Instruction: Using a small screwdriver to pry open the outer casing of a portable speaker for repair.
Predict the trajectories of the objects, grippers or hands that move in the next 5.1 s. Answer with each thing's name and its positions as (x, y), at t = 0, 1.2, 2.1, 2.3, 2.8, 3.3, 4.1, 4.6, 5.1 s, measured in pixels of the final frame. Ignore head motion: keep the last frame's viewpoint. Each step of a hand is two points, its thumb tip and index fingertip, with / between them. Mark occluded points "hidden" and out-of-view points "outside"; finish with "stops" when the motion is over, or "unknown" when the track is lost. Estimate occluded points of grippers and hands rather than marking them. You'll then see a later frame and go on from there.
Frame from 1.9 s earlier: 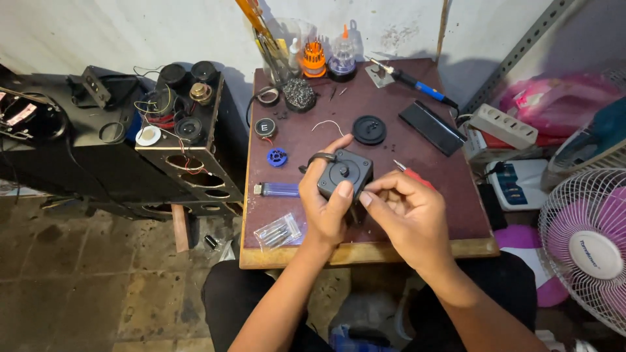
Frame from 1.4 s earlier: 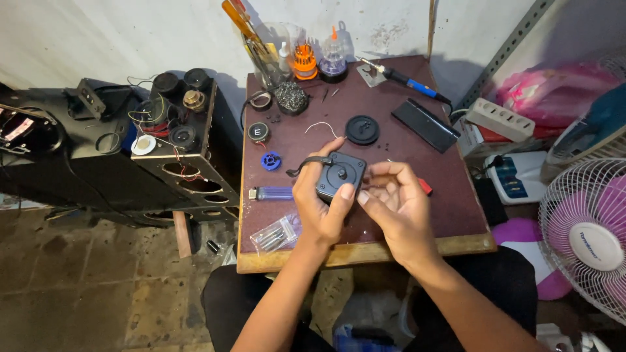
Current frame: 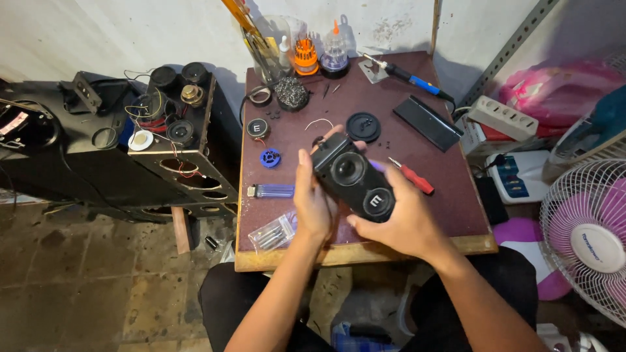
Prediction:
black portable speaker: (354, 179) (372, 207) (364, 195) (363, 193) (362, 193) (364, 195) (374, 203) (362, 198) (362, 197)
small metal screwdriver bit: hidden hidden hidden hidden hidden (300, 39) (340, 121) (374, 192) (370, 188)
left hand: (302, 150)/(340, 127) (354, 236)/(345, 187) (352, 224)/(338, 160) (351, 223)/(340, 158) (350, 221)/(337, 156) (349, 221)/(339, 162) (359, 239)/(342, 195) (360, 230)/(337, 182) (361, 228)/(343, 189)
right hand: (351, 223)/(362, 165) (390, 239)/(380, 194) (340, 50)/(340, 53) (322, 42)/(322, 45) (308, 43)/(310, 45) (309, 34)/(308, 43) (406, 149)/(402, 146) (377, 195)/(379, 193) (375, 188)/(372, 185)

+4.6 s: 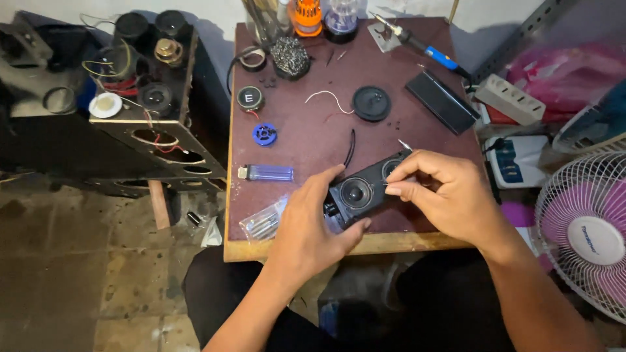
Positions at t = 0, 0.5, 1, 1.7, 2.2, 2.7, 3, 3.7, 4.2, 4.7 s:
black portable speaker: (372, 189) (371, 188) (372, 190) (367, 191) (365, 196) (366, 193) (360, 199) (368, 196) (369, 194) (363, 197)
small metal screwdriver bit: (385, 183) (381, 178) (380, 179) (366, 184) (363, 182) (363, 180) (364, 181) (365, 182) (367, 181) (359, 180)
left hand: (367, 225)/(343, 169) (369, 223)/(350, 178) (372, 220)/(354, 177) (373, 221)/(351, 176) (371, 222)/(352, 176) (372, 223)/(353, 176) (371, 223)/(351, 175) (370, 222)/(359, 181) (371, 222)/(360, 180) (373, 225)/(356, 176)
right hand: (389, 186)/(391, 184) (386, 178)/(383, 175) (386, 173)/(385, 172) (375, 183)/(377, 193) (371, 184)/(368, 182) (369, 178)/(366, 175) (365, 182)/(366, 192) (369, 177)/(367, 172) (369, 175)/(369, 172) (372, 178)/(369, 183)

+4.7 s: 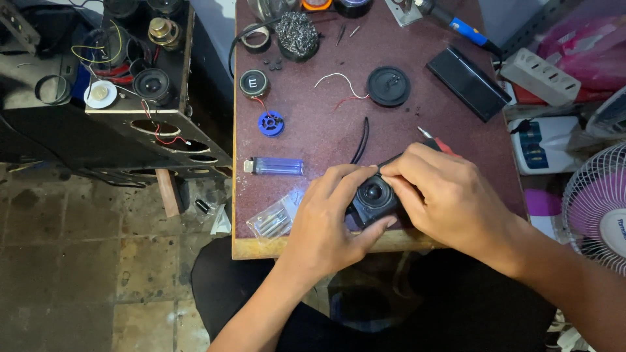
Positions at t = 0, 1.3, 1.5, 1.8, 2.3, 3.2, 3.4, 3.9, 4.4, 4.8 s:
small metal screwdriver bit: (379, 173) (391, 174) (391, 174) (391, 175) (386, 176) stops
right hand: (393, 171)/(389, 176) (400, 175)/(399, 173) (401, 174)/(400, 172) (401, 174)/(399, 172) (394, 176)/(392, 172) (395, 171)/(400, 170) (394, 177)/(394, 177) (390, 167)/(390, 163) (391, 166)/(390, 163) (408, 168)/(388, 175)

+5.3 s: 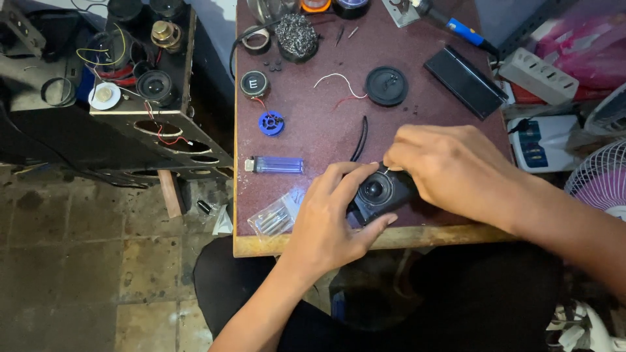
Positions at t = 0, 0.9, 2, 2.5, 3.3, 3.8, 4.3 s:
black portable speaker: (388, 186) (389, 185) (391, 185) (391, 182) (387, 182) (395, 177) (403, 166)
small metal screwdriver bit: (386, 171) (393, 178) (394, 176) (398, 179) (396, 195) (400, 188) (405, 181)
left hand: (393, 218)/(377, 166) (395, 217)/(377, 165) (395, 217)/(378, 165) (397, 216)/(376, 161) (395, 218)/(372, 157) (391, 216)/(366, 152) (385, 202)/(377, 152)
right hand: (411, 159)/(391, 163) (407, 173)/(401, 173) (405, 170)/(402, 175) (409, 173)/(407, 176) (409, 194)/(406, 195) (409, 197)/(402, 196) (416, 182)/(412, 175)

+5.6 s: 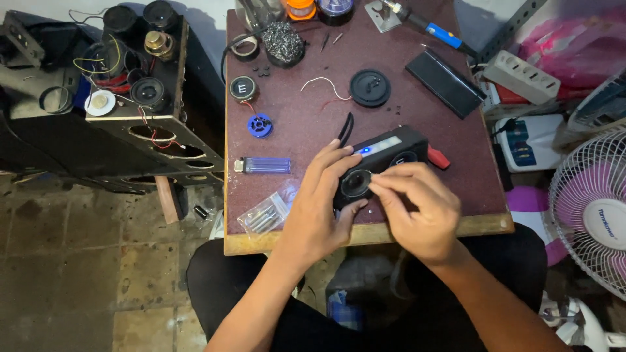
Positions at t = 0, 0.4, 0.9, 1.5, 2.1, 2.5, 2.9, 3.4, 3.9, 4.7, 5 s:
left hand: (366, 199)/(360, 156) (365, 199)/(361, 156) (367, 197)/(363, 160) (365, 197)/(369, 172) (366, 197)/(355, 154) stops
right hand: (374, 178)/(374, 180) (382, 169)/(380, 169) (384, 167)/(383, 163) (383, 167)/(383, 157) (380, 171)/(384, 167) (371, 173)/(372, 173) (366, 173)/(363, 173) (369, 161)/(366, 159) (368, 172)/(368, 170) (364, 165)/(359, 167) (368, 164)/(364, 164)

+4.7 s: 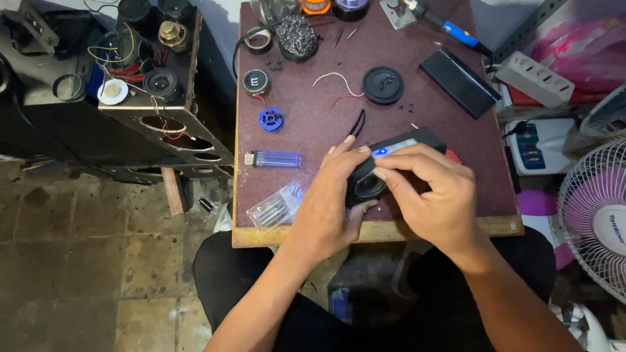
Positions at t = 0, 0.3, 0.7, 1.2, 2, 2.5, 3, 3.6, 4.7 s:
small metal screwdriver bit: (377, 171) (377, 171) (378, 171) (376, 171) (374, 171) (367, 181) hidden hidden (377, 173)
left hand: (375, 199)/(368, 152) (375, 198)/(367, 151) (375, 197)/(366, 149) (376, 199)/(365, 149) (376, 199)/(363, 146) (375, 200)/(363, 148) (375, 199)/(364, 148) (377, 202)/(367, 173) (377, 200)/(364, 169)
right hand: (378, 162)/(374, 164) (382, 161)/(379, 161) (386, 165)/(386, 162) (383, 167)/(384, 164) (380, 167)/(378, 167) (370, 173)/(368, 177) (372, 158)/(369, 160) (376, 156)/(370, 160) (383, 171)/(379, 170)

